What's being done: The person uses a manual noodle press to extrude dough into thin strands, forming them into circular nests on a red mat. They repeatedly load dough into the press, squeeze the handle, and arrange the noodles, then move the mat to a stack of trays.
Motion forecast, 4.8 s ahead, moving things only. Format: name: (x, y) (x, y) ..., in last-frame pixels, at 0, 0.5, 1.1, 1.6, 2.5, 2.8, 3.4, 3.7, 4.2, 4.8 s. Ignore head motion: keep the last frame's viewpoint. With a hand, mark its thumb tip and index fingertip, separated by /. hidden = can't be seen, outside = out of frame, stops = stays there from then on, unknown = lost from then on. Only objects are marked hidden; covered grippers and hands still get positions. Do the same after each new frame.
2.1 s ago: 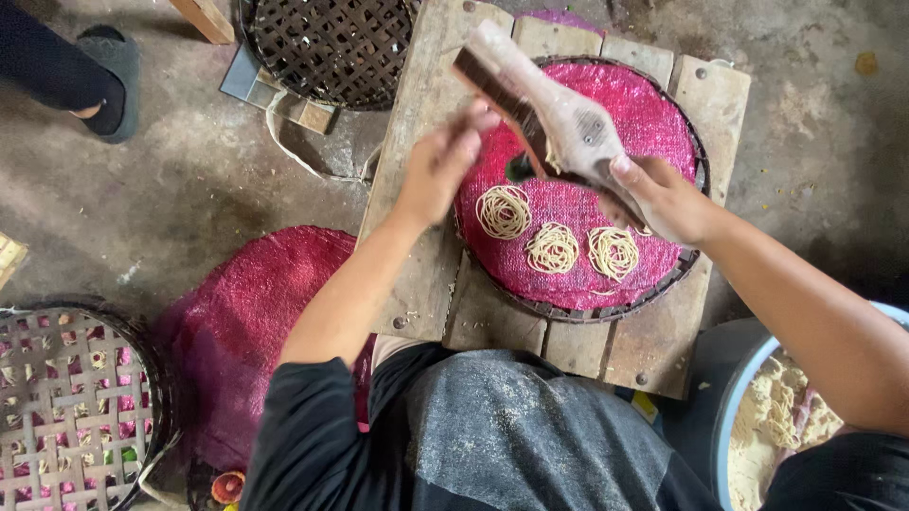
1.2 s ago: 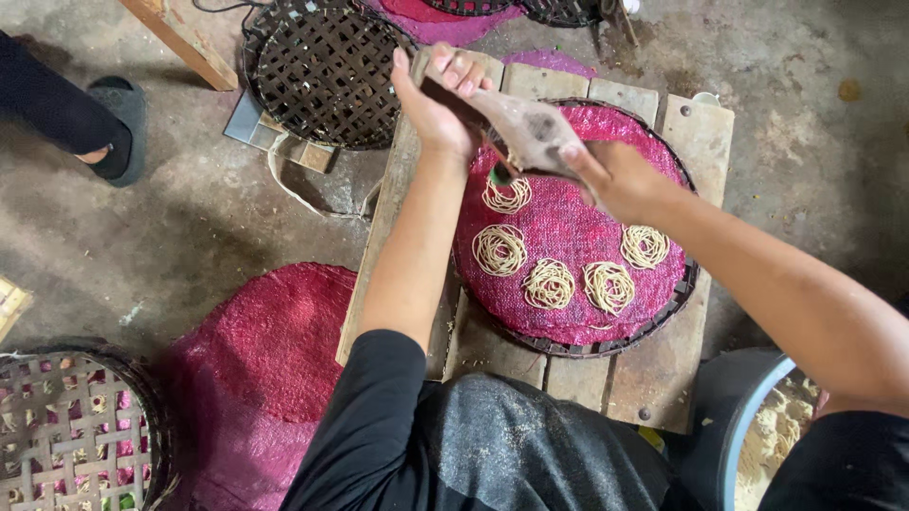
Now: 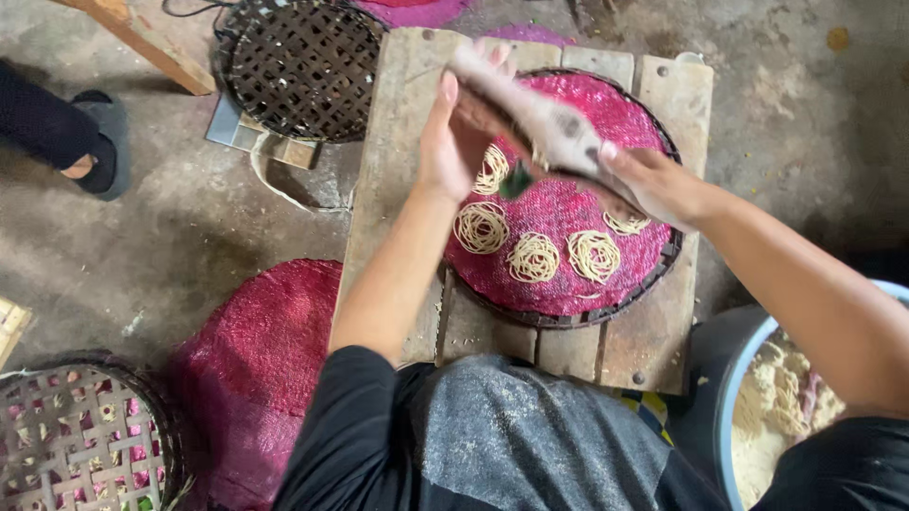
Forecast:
wooden noodle press: (557, 139) (559, 168) (581, 150) (600, 126) (709, 222) (704, 210) (559, 319) (605, 443) (738, 379) (725, 293)
long wooden dough spatula: (810, 395) (810, 395) (810, 395) (810, 395) (810, 395) (810, 395) (810, 395) (810, 395) (810, 395) (806, 417)
left hand: (477, 90)/(493, 90) (473, 82)/(483, 111) (499, 67)/(502, 96) (520, 109)/(547, 126) (544, 235)/(538, 222) (527, 228)/(518, 221) (584, 349)/(587, 334) (573, 438)/(649, 424) (669, 329)/(679, 345) (672, 309)/(681, 303)
right hand: (608, 146)/(594, 194) (602, 179)/(594, 186) (626, 156)/(623, 163) (646, 144)/(640, 153) (739, 268)/(684, 267) (733, 263)/(677, 260) (627, 382)/(669, 308) (677, 474)/(687, 449) (892, 465)/(905, 467) (764, 456)/(767, 445)

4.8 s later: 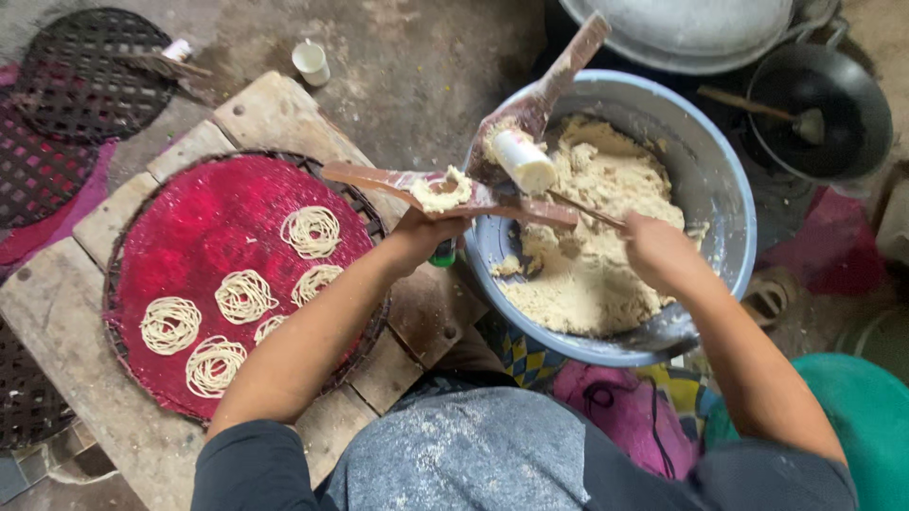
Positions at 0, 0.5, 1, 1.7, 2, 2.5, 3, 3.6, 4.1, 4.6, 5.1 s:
wooden noodle press: (483, 177) (510, 158) (528, 151) (519, 195) (533, 208) (511, 167) (512, 196) (503, 177) (505, 162) (534, 128) (477, 92)
long wooden dough spatula: (589, 213) (598, 182) (590, 205) (588, 270) (590, 297) (629, 281) (635, 229) (652, 230) (657, 231) (613, 219) (619, 240)
left hand: (467, 224)/(469, 213) (504, 207)/(505, 203) (540, 164)/(505, 86) (540, 212)/(526, 189) (559, 213)/(525, 178) (522, 189)/(500, 134) (542, 235)/(538, 175) (520, 209)/(521, 150) (533, 190)/(530, 136) (553, 164)/(519, 75) (495, 130)/(477, 84)
right hand: (631, 242)/(629, 231) (616, 218)/(599, 188) (614, 253)/(610, 215) (625, 285)/(601, 262) (609, 317)/(578, 291) (659, 296)/(642, 282) (543, 224)/(542, 206) (600, 211)/(602, 204) (629, 218)/(635, 208) (614, 244)/(608, 209) (618, 255)/(614, 227)

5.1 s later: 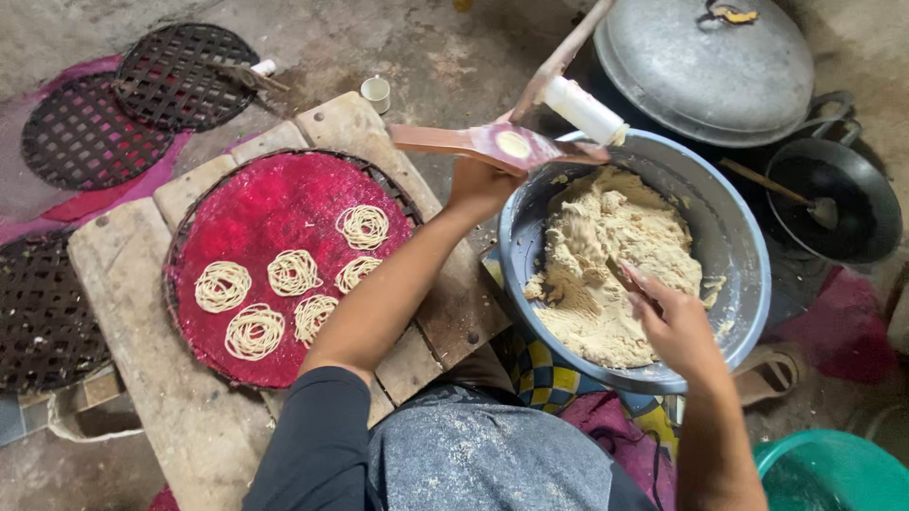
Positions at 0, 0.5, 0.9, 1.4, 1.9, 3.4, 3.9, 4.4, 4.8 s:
wooden noodle press: (523, 135) (489, 243) (398, 326) (387, 223) (451, 146) (396, 223) (389, 222) (387, 205) (398, 192)
round red mesh mat with noodle nests: (288, 267) (288, 267) (288, 267) (288, 267) (340, 234) (264, 259) stops
round woven bamboo tray: (291, 270) (291, 270) (291, 270) (291, 270) (344, 238) (262, 268) stops
long wooden dough spatula: (635, 287) hidden hidden hidden hidden (524, 292) stops
left hand: (533, 170)/(523, 128) (463, 307)/(458, 252) (420, 328)/(407, 307) (288, 337)/(200, 318) (312, 353)/(308, 339) (225, 211)/(255, 193) (249, 213)/(273, 207) (242, 193)/(269, 183) (329, 200)/(382, 204)
right hand: (632, 302)/(631, 276) (573, 160)/(543, 66) (424, 359)/(384, 329) (464, 307)/(415, 282) (456, 249)/(426, 205) (454, 205)/(463, 228) (431, 218)/(476, 245) (433, 205)/(474, 224) (439, 195)/(453, 205)

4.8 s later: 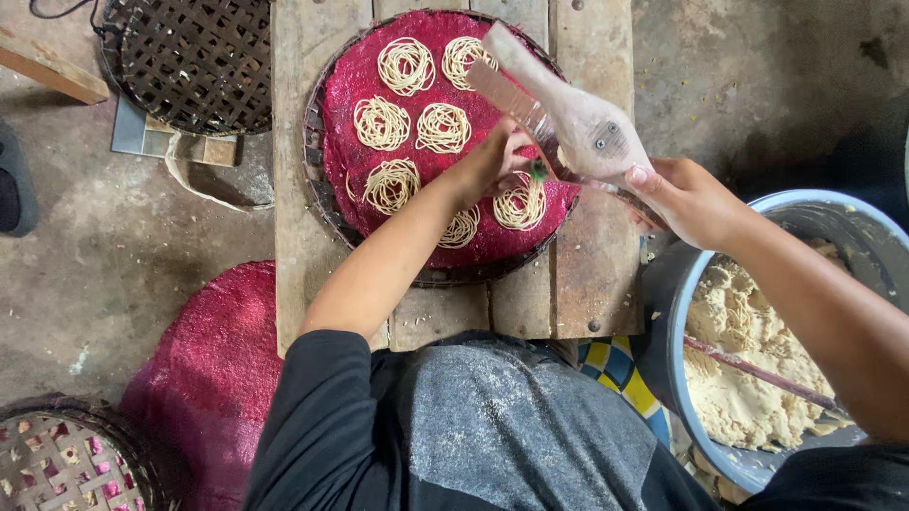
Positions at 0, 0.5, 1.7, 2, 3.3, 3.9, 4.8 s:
wooden noodle press: (585, 139) (558, 135) (536, 66) (544, 57) (548, 31) (581, 2) outside
left hand: (513, 106)/(547, 137) (422, 30)/(492, 8) outside (476, 53)/(505, 77) outside outside/(549, 32) (332, 195)/(306, 169)
right hand: (631, 171)/(624, 183) (637, 149)/(610, 177) (582, 85)/(594, 121) (590, 83)/(586, 110) (589, 56)/(592, 81) (614, 28)/(614, 63) (655, 31)/(669, 49)

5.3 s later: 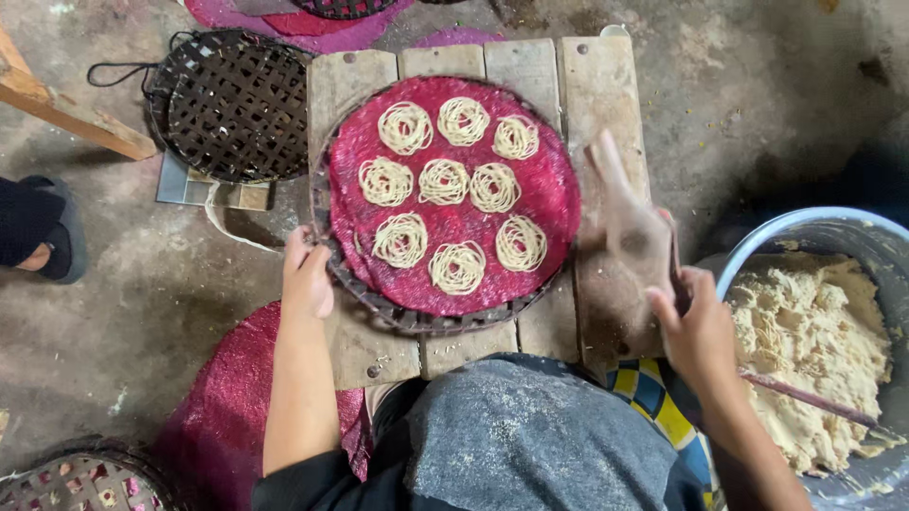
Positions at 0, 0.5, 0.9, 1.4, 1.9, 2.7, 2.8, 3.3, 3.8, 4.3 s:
wooden noodle press: (639, 238) (606, 186) (602, 181) (602, 181) (602, 181) (602, 181) (602, 181) (606, 179) (628, 164) (683, 201)
round red mesh mat with noodle nests: (454, 196) (436, 204) (439, 200) (443, 195) (223, 281) (219, 320) stops
round red mesh mat: (249, 376) (249, 376) (249, 376) (249, 376) (249, 376) (249, 376) (249, 376) (291, 402) (235, 369) (422, 174)
round woven bamboo tray: (446, 206) (425, 215) stops
left hand: (328, 245)/(317, 219) (311, 243)/(310, 227) (322, 230)/(315, 233) (332, 208)/(334, 188) (68, 311)/(75, 284) (360, 365)/(312, 349) (358, 372)/(329, 355) (355, 388)/(333, 384) (175, 346)/(184, 348) (465, 239)/(481, 217)
right hand: (651, 295)/(680, 284) (613, 241)/(646, 211) (560, 211)/(573, 203) (570, 180)/(572, 176) (335, 154)/(337, 150) (293, 280)/(258, 255) (350, 293)/(320, 271) (586, 227)/(644, 184) (614, 222)/(662, 172) (654, 267)/(715, 215)

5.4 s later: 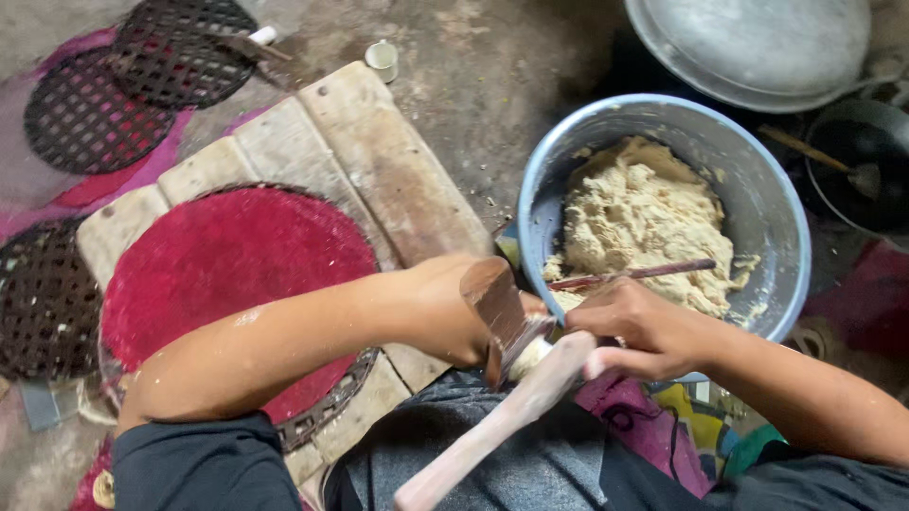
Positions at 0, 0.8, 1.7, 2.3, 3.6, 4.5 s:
wooden noodle press: (523, 362) (601, 237) (527, 209) (449, 206) (533, 181) (540, 193)
long wooden dough spatula: (632, 274) (632, 274) (632, 274) (626, 275) (693, 258) (668, 219)
left hand: (493, 371)/(532, 329) (560, 273)/(577, 266) (550, 220)/(537, 176) (466, 237)/(463, 229) (558, 210)/(549, 172) (559, 226)/(566, 187)
right hand: (591, 375)/(602, 346) (668, 212)/(685, 192) (564, 236)/(530, 219) (640, 283)/(635, 270) (716, 278)/(692, 252) (648, 226)/(648, 225)

